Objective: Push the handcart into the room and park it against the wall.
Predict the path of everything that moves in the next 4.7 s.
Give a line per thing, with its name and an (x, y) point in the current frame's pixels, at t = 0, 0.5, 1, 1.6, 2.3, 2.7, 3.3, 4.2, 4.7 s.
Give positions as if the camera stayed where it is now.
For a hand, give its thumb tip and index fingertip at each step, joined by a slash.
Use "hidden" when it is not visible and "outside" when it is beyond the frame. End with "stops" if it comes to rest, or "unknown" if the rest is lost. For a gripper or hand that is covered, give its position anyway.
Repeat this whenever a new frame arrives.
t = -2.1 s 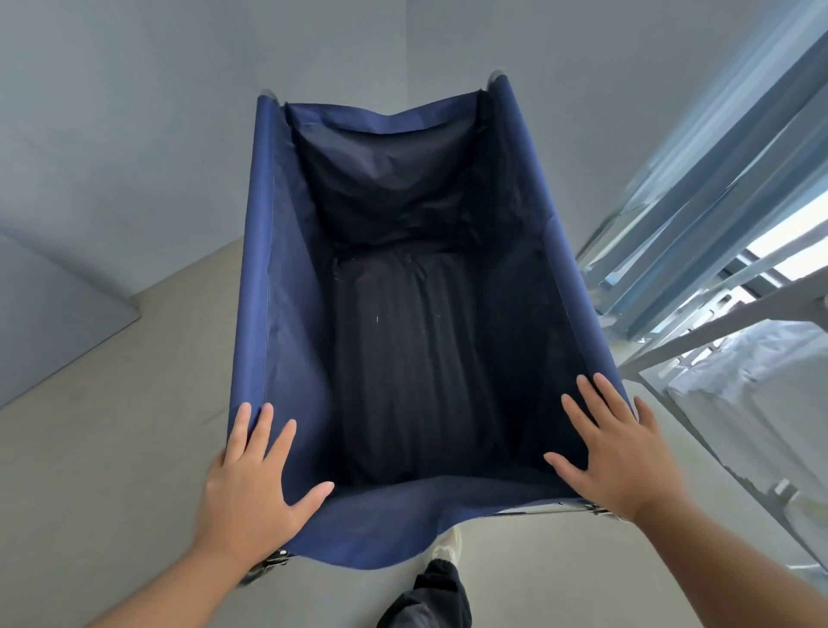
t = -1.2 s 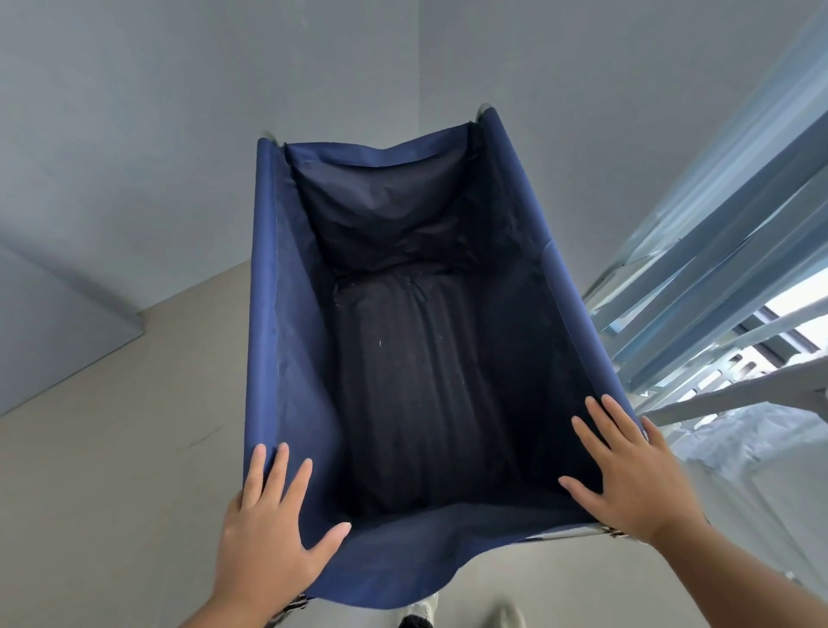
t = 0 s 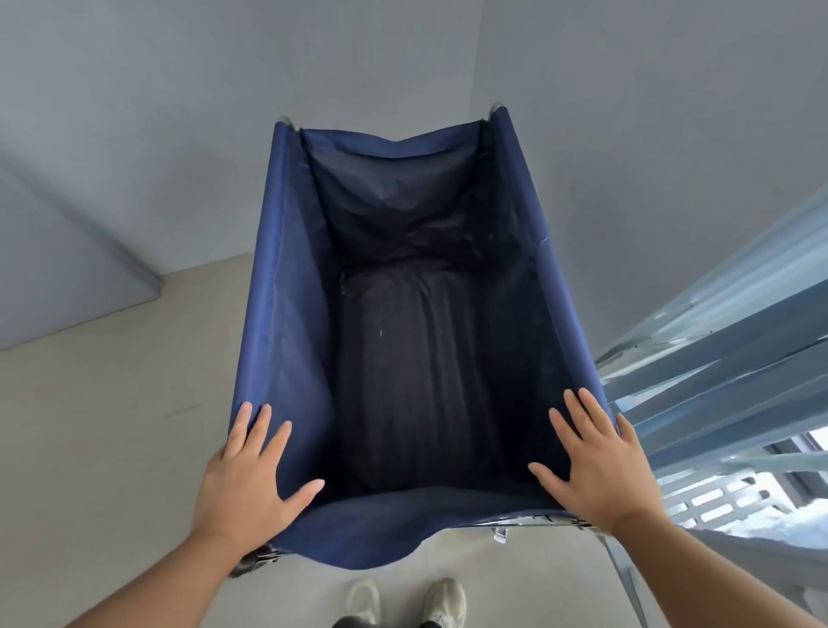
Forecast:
blue fabric handcart: (405, 339) (412, 309) (415, 267) (409, 226) (410, 190) (415, 170) (428, 170) (457, 148) (462, 143)
left hand: (318, 468)/(283, 440) (335, 429)/(300, 393) (344, 374)/(309, 346) (351, 323)/(318, 303) (353, 271)/(322, 256) (352, 249)/(321, 236) (362, 267)/(328, 246) (546, 145)/(544, 139) (551, 135)/(550, 126)
right hand: (533, 461)/(558, 418) (536, 406)/(556, 364) (531, 354)/(551, 318) (525, 305)/(545, 280) (515, 253)/(531, 230) (511, 232)/(526, 214) (518, 231)/(530, 215) (540, 212)/(575, 197) (550, 201)/(584, 184)

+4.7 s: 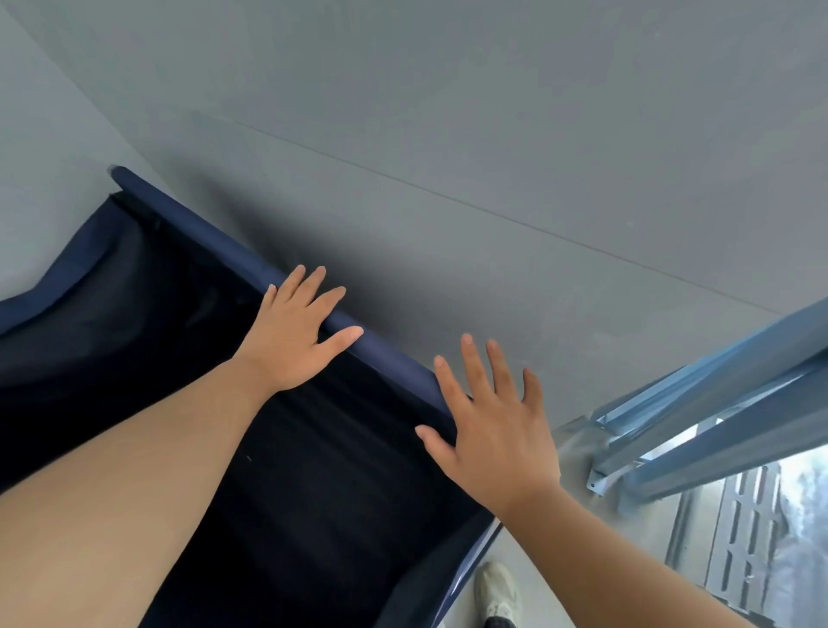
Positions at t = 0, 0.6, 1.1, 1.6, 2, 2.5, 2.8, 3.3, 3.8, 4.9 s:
blue fabric handcart: (226, 453) (239, 436) (238, 426) (200, 433) (234, 472) (273, 452) (278, 460) (279, 459) (283, 455) (296, 441)
left hand: (354, 325)/(340, 285) (354, 297)/(337, 259) (352, 282)/(335, 247) (384, 294)/(343, 256) (402, 310)/(346, 283) (413, 292)/(341, 277) (411, 292)/(351, 277) (392, 287)/(342, 269) (399, 284)/(344, 269) (402, 261)/(348, 262)
right hand: (427, 427)/(451, 363) (423, 385)/(444, 326) (420, 364)/(439, 306) (409, 375)/(430, 306) (443, 411)/(422, 323) (450, 430)/(418, 356) (457, 436)/(425, 364) (460, 438)/(432, 372) (461, 442)/(435, 376) (467, 404)/(439, 344)

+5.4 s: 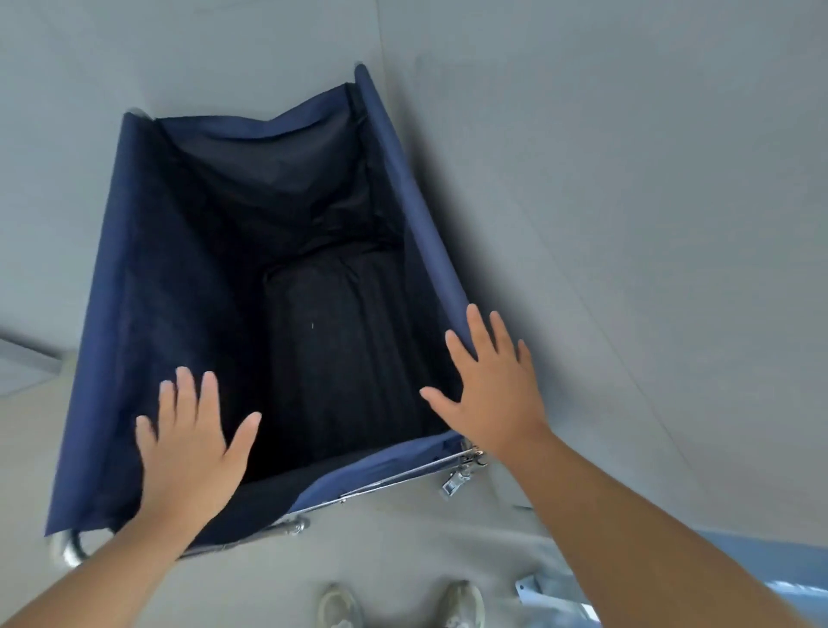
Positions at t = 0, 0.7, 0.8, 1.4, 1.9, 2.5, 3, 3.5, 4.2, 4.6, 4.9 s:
blue fabric handcart: (287, 321) (249, 344) (248, 345) (250, 346) (248, 340) (248, 337) (250, 335) (250, 335) (252, 323) (256, 329) (251, 331)
left hand: (247, 411)/(203, 377) (154, 460)/(93, 416) (155, 460)/(94, 415) (159, 460)/(103, 417) (159, 458)/(104, 416) (160, 456)/(104, 414) (155, 460)/(102, 415) (155, 463)/(102, 414) (133, 454)/(61, 413) (138, 451)/(69, 414) (143, 454)/(78, 412)

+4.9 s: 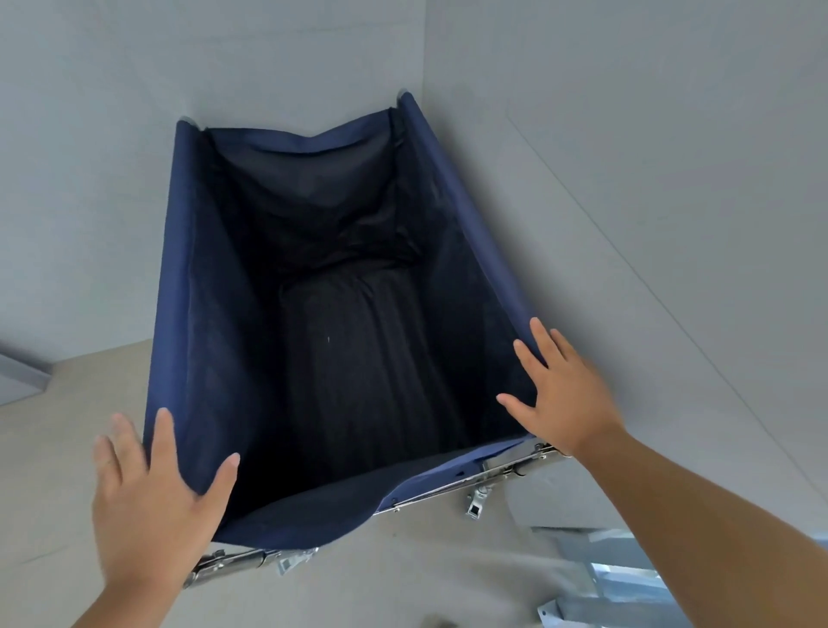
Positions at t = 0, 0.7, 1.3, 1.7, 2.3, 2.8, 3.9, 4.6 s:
blue fabric handcart: (339, 339) (343, 345) (349, 348) (347, 343) (342, 344) (339, 342) (338, 345) (284, 438)
left hand: (230, 461)/(161, 417) (220, 460)/(148, 416) (223, 462)/(151, 419) (228, 465)/(160, 421) (230, 470)/(162, 422) (229, 470)/(162, 423) (243, 466)/(181, 430) (124, 517)/(140, 436)
right hand: (500, 390)/(518, 338) (497, 389)/(516, 336) (496, 392)/(515, 339) (496, 390)/(516, 339) (493, 393)/(514, 341) (491, 393)/(513, 339) (492, 393)/(513, 341) (396, 436)/(439, 375)

